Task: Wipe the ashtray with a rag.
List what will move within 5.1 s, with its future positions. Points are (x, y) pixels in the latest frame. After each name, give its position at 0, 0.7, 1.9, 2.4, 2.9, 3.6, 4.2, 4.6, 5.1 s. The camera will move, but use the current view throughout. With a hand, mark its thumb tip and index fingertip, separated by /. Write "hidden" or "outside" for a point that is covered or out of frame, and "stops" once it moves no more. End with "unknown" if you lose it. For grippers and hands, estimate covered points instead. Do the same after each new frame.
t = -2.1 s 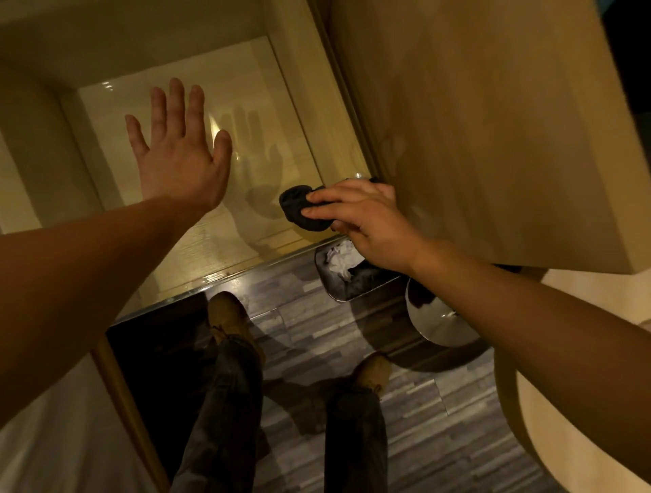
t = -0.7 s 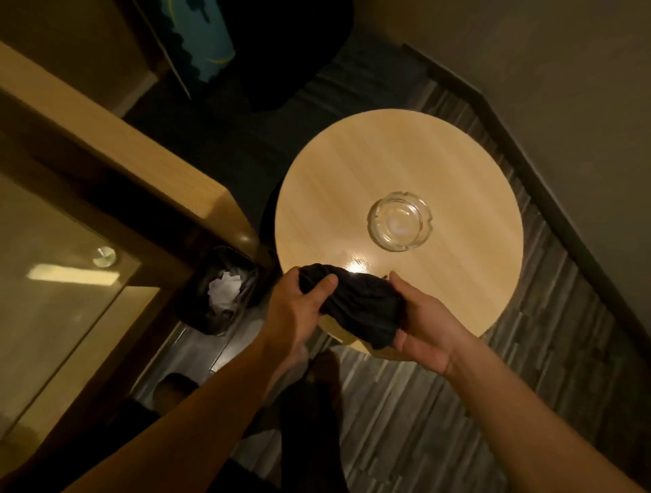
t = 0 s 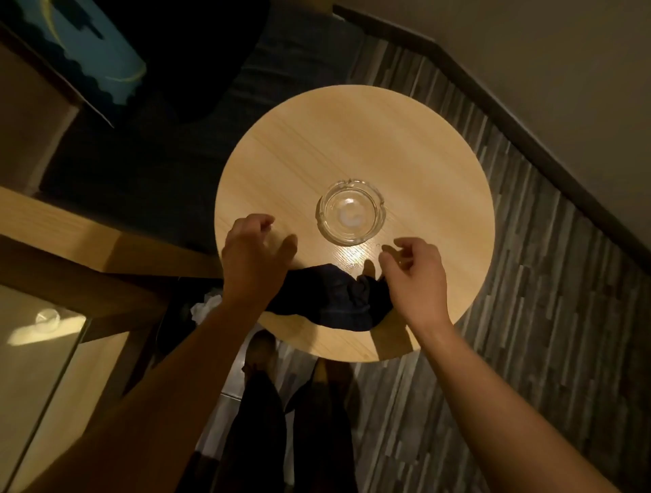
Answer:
dark cloth rag: (331, 297) (331, 297) (329, 255) (319, 262) (331, 262) (317, 259) (331, 253) (326, 266) (322, 267)
round glass ashtray: (351, 212) (336, 230) (311, 265) (305, 263) (315, 249) (309, 246) (318, 253) (320, 251) (314, 248)
left hand: (294, 236)/(273, 223) (318, 241)/(317, 240) (281, 258)/(293, 245) (275, 234)/(296, 244) (282, 225)/(296, 237) (260, 229)/(291, 243) (281, 209)/(312, 229) (274, 227)/(311, 240) (270, 214)/(299, 247)
right hand: (385, 254)/(393, 243) (366, 238)/(367, 240) (354, 228)/(330, 248) (317, 236)/(321, 224) (339, 240)/(338, 234) (329, 246)/(333, 237) (338, 231)/(346, 214) (342, 246)/(343, 236) (336, 240)/(333, 245)

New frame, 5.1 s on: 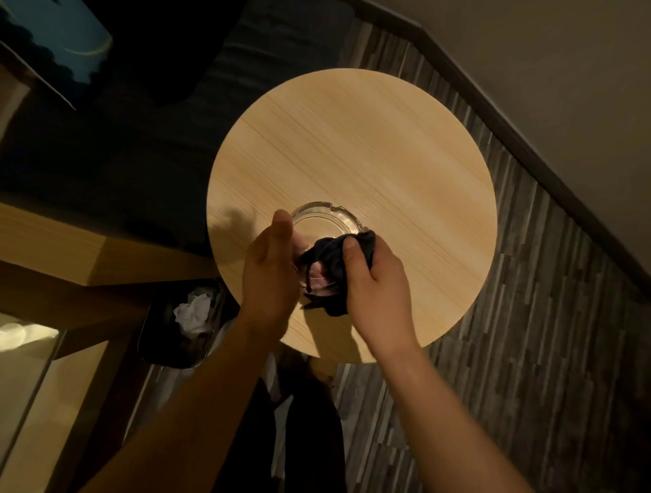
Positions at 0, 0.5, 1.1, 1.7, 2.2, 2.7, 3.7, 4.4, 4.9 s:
dark cloth rag: (334, 268) (341, 264) (323, 275) (293, 247) (291, 252) (285, 259) (288, 267) (284, 264) (285, 263)
round glass ashtray: (325, 248) (319, 258) (303, 257) (299, 253) (294, 260) (286, 260) (292, 256) stops
left hand: (279, 212)/(308, 247) (298, 212)/(314, 244) (273, 234)/(313, 247) (271, 230)/(311, 226) (263, 231)/(310, 221) (257, 235)/(298, 228) (263, 221)/(306, 222) (268, 229)/(309, 228) (271, 231)/(303, 231)
right hand: (351, 239)/(344, 244) (341, 237)/(341, 212) (332, 252)/(334, 248) (293, 260)/(290, 219) (296, 275)/(284, 242) (277, 258)/(283, 232) (288, 299)/(275, 244) (289, 285)/(277, 239) (269, 268)/(281, 239)

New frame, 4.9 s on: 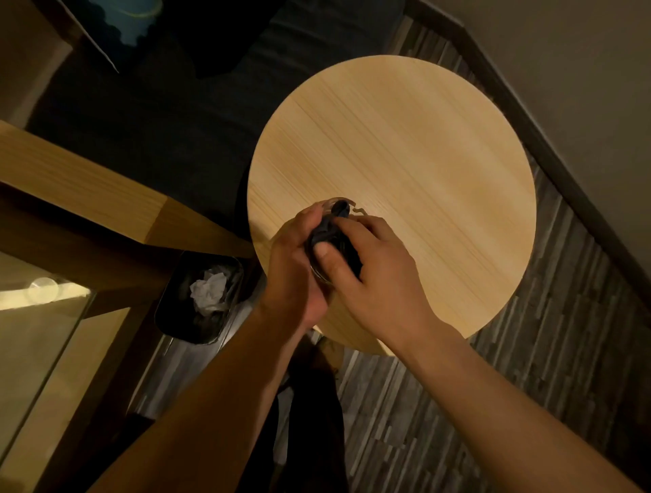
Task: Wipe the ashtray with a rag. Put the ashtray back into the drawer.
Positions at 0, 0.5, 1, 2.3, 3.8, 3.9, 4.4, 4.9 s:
dark cloth rag: (334, 244) (341, 264) (417, 240) (376, 265) hidden hidden hidden hidden
round glass ashtray: (341, 242) (338, 259) (316, 233) (379, 260) hidden hidden hidden outside
left hand: (322, 211)/(348, 215) (315, 219)/(355, 232) (286, 204)/(332, 203) (337, 232)/(347, 267) unknown
right hand: (320, 247)/(328, 220) (329, 270)/(326, 256) (409, 245)/(419, 206) (422, 263)/(407, 266) unknown

